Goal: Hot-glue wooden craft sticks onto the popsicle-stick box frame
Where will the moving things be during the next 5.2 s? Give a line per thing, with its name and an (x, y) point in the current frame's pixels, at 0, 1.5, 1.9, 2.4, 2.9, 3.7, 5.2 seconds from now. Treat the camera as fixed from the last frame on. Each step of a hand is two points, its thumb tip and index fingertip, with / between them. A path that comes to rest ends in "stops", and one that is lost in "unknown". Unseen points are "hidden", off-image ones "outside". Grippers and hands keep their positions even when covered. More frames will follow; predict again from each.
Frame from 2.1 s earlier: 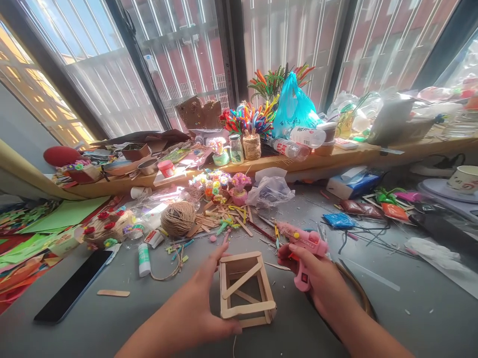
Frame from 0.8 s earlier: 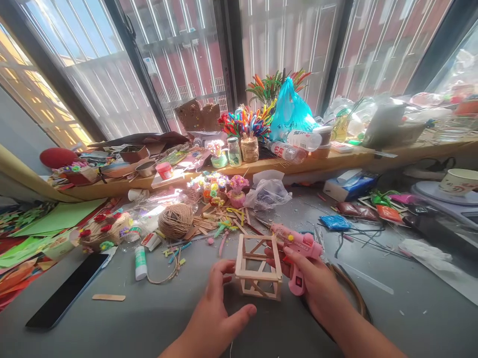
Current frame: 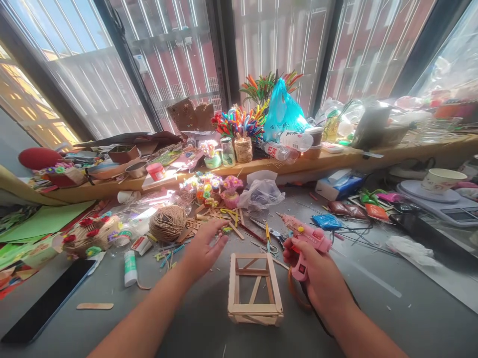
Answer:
pink hot glue gun: (308, 242) (300, 244) (301, 244) (301, 248) (297, 252) (283, 266) (321, 276)
wooden craft stick: hidden (235, 235) (226, 227) (226, 246) (244, 267) (239, 279) (245, 277)
left hand: (224, 239)/(231, 225) (233, 236)/(226, 249) (228, 231)/(222, 242) (217, 231)/(217, 229) (234, 247)/(233, 243) (233, 255)/(229, 253) (235, 252)/(231, 250)
right hand: (289, 236)/(290, 241) (283, 242)/(282, 246) (281, 241)/(282, 249) (281, 250)/(277, 253) (272, 259)/(267, 255) (263, 280)/(250, 259) (281, 282)/(282, 248)

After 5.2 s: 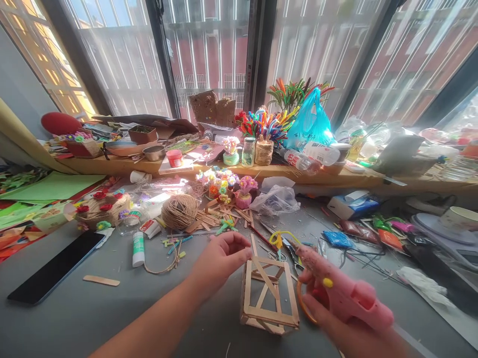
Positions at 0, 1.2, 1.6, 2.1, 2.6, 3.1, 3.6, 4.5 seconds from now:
pink hot glue gun: (345, 292) (328, 313) (324, 311) (326, 310) (329, 305) (325, 310) (329, 306) (323, 304)
left hand: (258, 252)/(249, 248) (263, 253)/(260, 261) (261, 254)/(261, 262) (265, 261)/(263, 257) (265, 258)/(266, 262) (264, 258)/(265, 262) (236, 242)/(240, 244) unknown
right hand: (302, 290)/(300, 256) (286, 312)/(283, 282) (288, 311)/(279, 287) (286, 310)/(280, 284) (294, 307)/(286, 273) (289, 317)/(281, 284) (291, 312)/(287, 274) (287, 308)/(285, 271)

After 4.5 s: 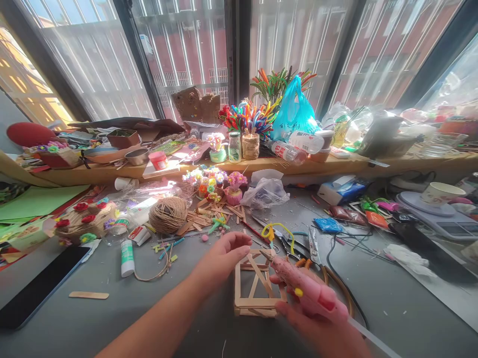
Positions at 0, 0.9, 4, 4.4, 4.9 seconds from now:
pink hot glue gun: (311, 292) (313, 291) (305, 281) (296, 275) (292, 272)
right hand: (278, 301)/(274, 264) (278, 296)/(278, 263) (279, 288)/(290, 248) (267, 279)/(279, 245) (266, 283)/(275, 243)

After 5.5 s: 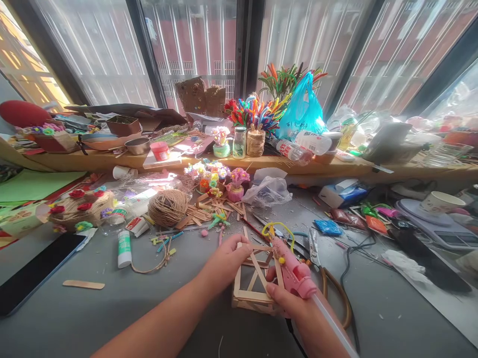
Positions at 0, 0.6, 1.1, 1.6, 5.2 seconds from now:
popsicle-stick box frame: (256, 279) (257, 279) (258, 280) (258, 279) (246, 258)
pink hot glue gun: (294, 272) (294, 271) (295, 272) (297, 274) (386, 290)
left hand: (254, 248)/(248, 253) (256, 248)/(248, 253) (257, 247)/(248, 252) (259, 247)/(247, 253) (232, 292)/(223, 230)
right hand: (267, 282)/(277, 242) (266, 280)/(276, 242) (270, 276)/(277, 242) (268, 283)/(277, 245) (357, 296)/(357, 295)

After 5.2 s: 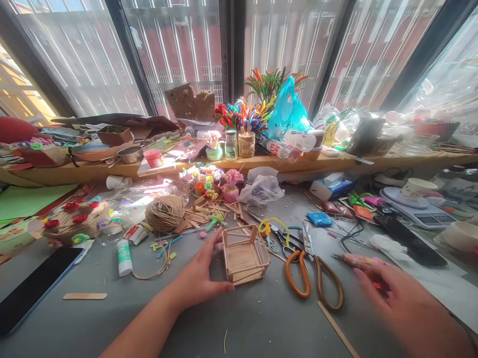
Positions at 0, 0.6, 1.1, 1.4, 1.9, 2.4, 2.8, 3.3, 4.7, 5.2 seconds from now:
popsicle-stick box frame: (245, 255) (246, 255) (249, 257) (249, 259) (246, 255) (243, 261) (247, 264) (249, 263) (247, 269) (247, 270)
pink hot glue gun: (371, 270) (380, 274) stops
left hand: (233, 288)/(220, 230) (229, 289)/(223, 230) (231, 291)/(228, 237) (232, 294)/(228, 241) (228, 273)/(223, 241) (228, 290)/(218, 241) (228, 290)/(225, 238) (232, 301)/(224, 231) (228, 307)/(228, 243) (227, 306)/(228, 244)
right hand: (348, 278)/(349, 278) (259, 278)/(257, 227) (262, 280)/(261, 230) (265, 278)/(261, 232) (266, 253)/(267, 244) (261, 279)/(262, 254) (263, 292)/(261, 230) (263, 291)/(262, 231) (261, 302)/(256, 238) (261, 301)/(254, 240)

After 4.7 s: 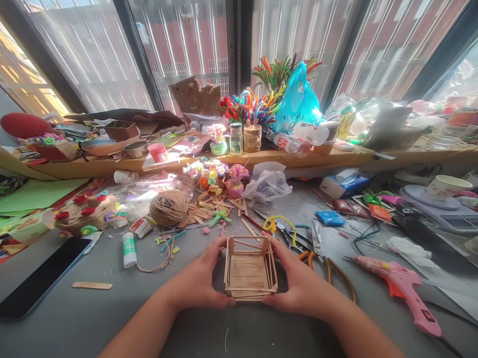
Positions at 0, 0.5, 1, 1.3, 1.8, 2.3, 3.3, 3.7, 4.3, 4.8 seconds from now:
popsicle-stick box frame: (250, 267) (250, 268) (251, 267) (247, 260) (244, 252) (247, 255) (249, 262) (249, 264) stops
left hand: (229, 305)/(231, 239) (228, 304)/(231, 240) (229, 307)/(230, 240) (230, 278)/(226, 231) (236, 289)/(217, 229) (228, 275)/(224, 230) (232, 296)/(228, 230) (230, 296)/(228, 232) (235, 300)/(225, 229) (235, 301)/(227, 231)
right hand: (264, 302)/(260, 236) (264, 301)/(259, 238) (264, 302)/(259, 237) (269, 302)/(263, 236) (267, 277)/(259, 240) (263, 283)/(260, 236) (264, 293)/(262, 231) (264, 294)/(259, 236) (268, 293)/(260, 235) (269, 292)/(260, 235)

